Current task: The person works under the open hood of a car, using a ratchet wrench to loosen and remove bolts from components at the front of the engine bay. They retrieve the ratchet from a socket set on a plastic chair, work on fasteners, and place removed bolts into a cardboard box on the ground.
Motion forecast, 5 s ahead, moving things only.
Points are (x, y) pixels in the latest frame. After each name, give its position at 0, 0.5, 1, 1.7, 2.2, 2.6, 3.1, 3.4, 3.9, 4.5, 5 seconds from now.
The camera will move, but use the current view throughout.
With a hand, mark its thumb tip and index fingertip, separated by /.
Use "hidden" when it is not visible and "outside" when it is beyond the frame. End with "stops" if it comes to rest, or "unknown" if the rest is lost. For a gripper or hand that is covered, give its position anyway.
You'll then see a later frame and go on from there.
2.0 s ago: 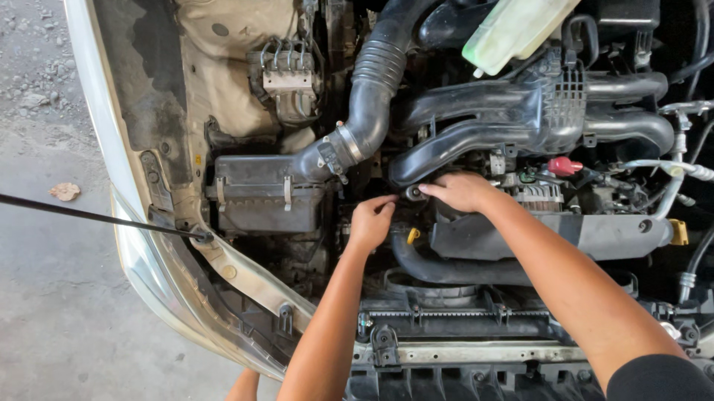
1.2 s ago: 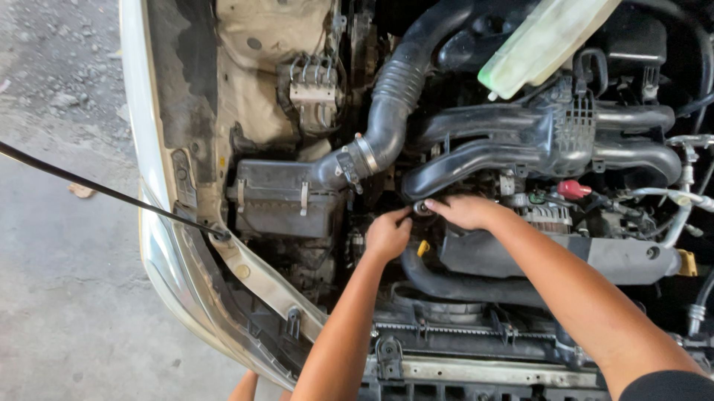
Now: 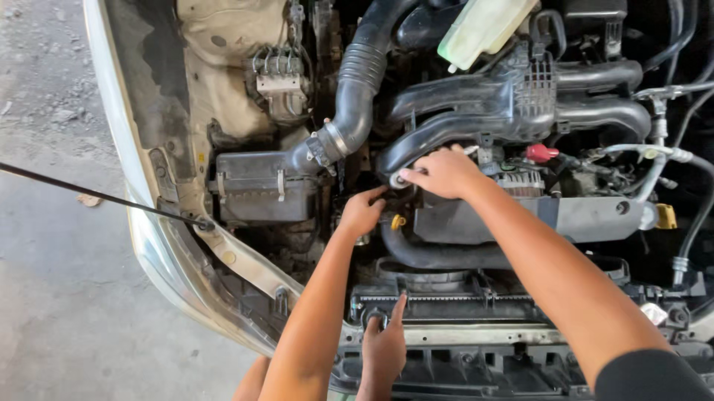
chrome ratchet wrench: (422, 170) (522, 343) (522, 347) (439, 280) (436, 277) (432, 279) (430, 280) (449, 285) (503, 389) (488, 397) (476, 394)
short chrome socket: hidden (493, 331) (497, 339) (401, 286) (403, 282) (403, 286) (402, 289) (412, 276) (482, 349) (474, 373) (455, 369)
left hand: (383, 202)/(385, 187) (362, 323)/(388, 301) (367, 261)/(361, 250) (395, 283)/(392, 280) (401, 278)/(400, 259) (401, 283)/(403, 264) (406, 282)/(408, 265) (395, 279)/(394, 264) (396, 306)/(398, 300) (393, 309)/(398, 308) (400, 313)/(397, 311)
right hand: (401, 178)/(416, 176) (524, 334)/(523, 350) (528, 348)/(522, 359) (414, 280)/(422, 278) (421, 278)/(419, 270) (432, 289)/(426, 280) (436, 287)/(427, 279) (468, 300)/(456, 278) outside/(501, 398) outside (476, 396)/(475, 399)

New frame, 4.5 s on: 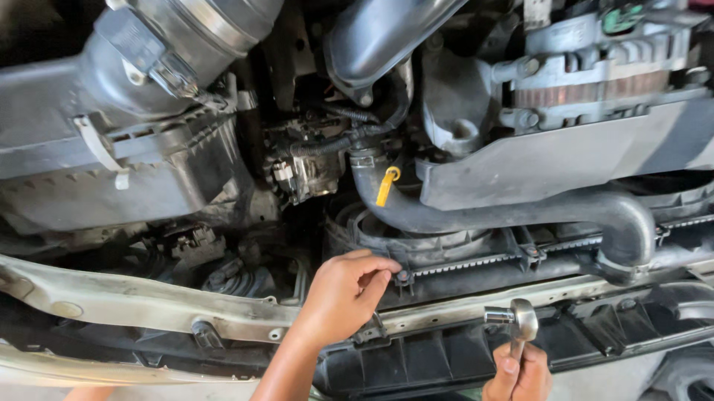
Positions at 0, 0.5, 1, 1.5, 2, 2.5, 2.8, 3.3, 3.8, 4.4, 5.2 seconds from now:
chrome ratchet wrench: (518, 345) (505, 350) (470, 331) (510, 291) outside outside outside outside outside outside outside
short chrome socket: (496, 315) (475, 320) (433, 302) (600, 356) outside outside outside outside outside hidden hidden
left hand: (386, 277)/(394, 270) (398, 276)/(391, 271) (391, 259)/(386, 244) (483, 246)/(475, 239) (672, 368)/(664, 355) outside/(713, 366) outside/(711, 363) outside outside outside outside
right hand: (513, 358)/(509, 352) (508, 360)/(502, 352) (473, 351)/(475, 338) (513, 311)/(510, 319) outside outside outside outside outside outside outside

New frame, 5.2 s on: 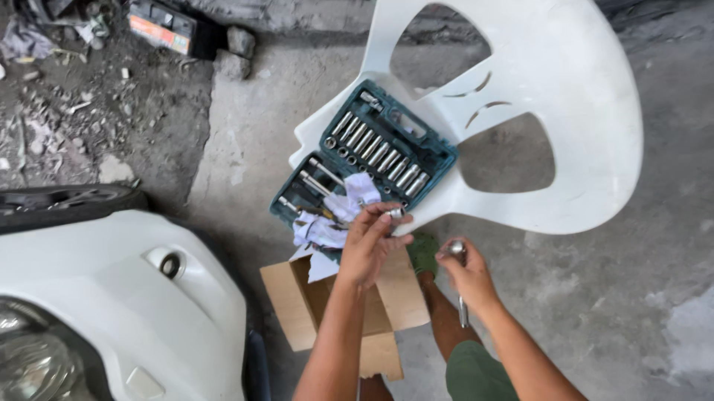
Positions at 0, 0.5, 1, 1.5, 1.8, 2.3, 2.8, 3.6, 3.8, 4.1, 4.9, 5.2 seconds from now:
chrome ratchet wrench: (461, 284) (424, 323) outside outside outside (483, 360) (494, 348) (499, 335) (501, 331) (499, 324) stops
short chrome socket: (395, 213) (311, 362) outside outside outside (381, 245) hidden hidden hidden hidden hidden hidden
left hand: (386, 218)/(390, 211) (298, 365)/(305, 345) outside outside outside (388, 248)/(380, 239) (410, 195)/(406, 191) (407, 200)/(407, 188) (409, 200)/(408, 192) (407, 199)/(406, 192) (419, 207)/(412, 201) (415, 207)/(408, 203)
right hand: (438, 254)/(443, 252) (402, 296)/(408, 290) outside outside outside (459, 356)/(464, 357) (471, 338)/(477, 343) (476, 326)/(481, 331) (478, 323)/(482, 328) (476, 316)/(480, 322) stops

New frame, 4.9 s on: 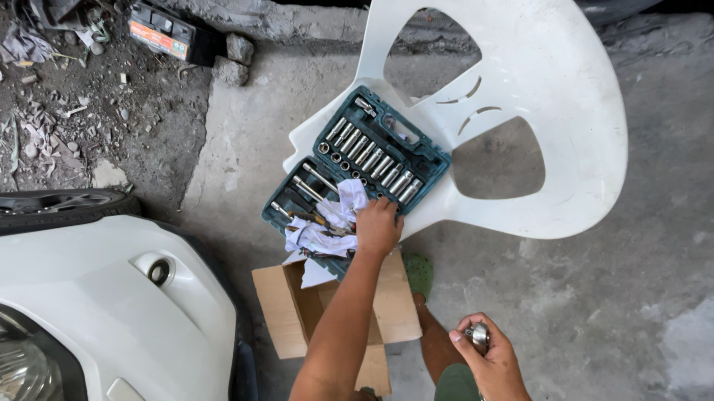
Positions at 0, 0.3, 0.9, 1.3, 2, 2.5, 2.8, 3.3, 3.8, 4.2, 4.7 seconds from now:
chrome ratchet wrench: (479, 340) (480, 340) (377, 351) outside outside outside outside outside outside outside outside
small chrome socket: hidden (389, 220) outside outside outside outside outside outside outside outside outside
left hand: (402, 218)/(395, 212) (396, 218)/(390, 214) outside outside outside outside outside outside outside outside outside
right hand: (456, 332)/(460, 336) (457, 330)/(463, 337) (358, 359)/(355, 353) outside outside outside outside outside outside outside outside

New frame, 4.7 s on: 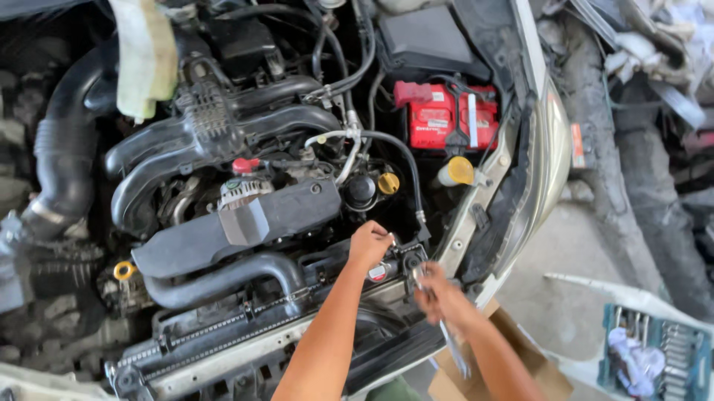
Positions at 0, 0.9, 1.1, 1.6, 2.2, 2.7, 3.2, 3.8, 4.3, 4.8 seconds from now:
chrome ratchet wrench: (440, 317) (402, 229) (404, 229) (403, 231) (402, 228) (404, 228) (398, 228) (400, 234) (406, 227) (411, 227)
left hand: (393, 236)/(385, 236) (386, 248)/(369, 239) (387, 248)/(369, 236) (390, 247)/(374, 237) (391, 245)/(377, 235) (391, 245)/(378, 236) (389, 248)/(377, 237) (387, 249)/(371, 235) (387, 244)/(378, 233) (387, 244)/(381, 234)
right hand: (421, 277)/(416, 270) (381, 236)/(378, 239) (381, 238)/(378, 241) (382, 238)/(383, 238) (382, 235)/(385, 230) (384, 235)/(386, 228) (382, 237)/(383, 233) (382, 241)/(384, 236) (399, 232)/(406, 230) (420, 209)/(442, 221)

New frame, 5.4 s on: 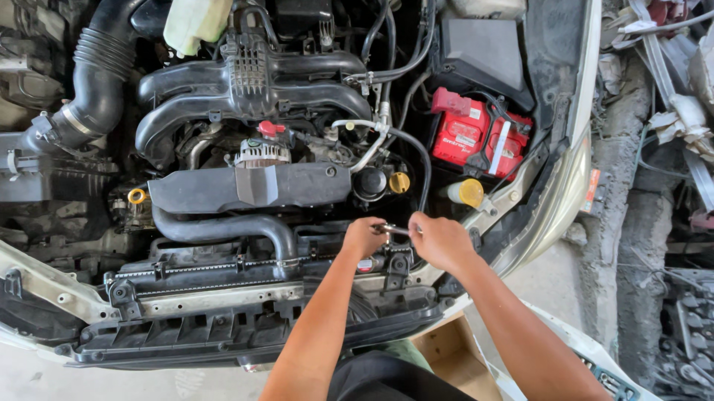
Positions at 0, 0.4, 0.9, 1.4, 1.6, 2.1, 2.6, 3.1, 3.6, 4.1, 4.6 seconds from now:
chrome ratchet wrench: (408, 232) (397, 233) (408, 229) (407, 230) (417, 232) (414, 230) (405, 232) (398, 229) (398, 230) (392, 230) (402, 228)
right hand: (412, 232)/(415, 230) (384, 230)/(392, 232) (412, 221)/(415, 230) (446, 206)/(445, 233) (471, 211)/(466, 237) (452, 203)/(458, 229) (424, 209)/(421, 230) (406, 206)/(409, 230) (406, 207)/(414, 235) (394, 210)/(395, 236) (424, 202)/(431, 227)

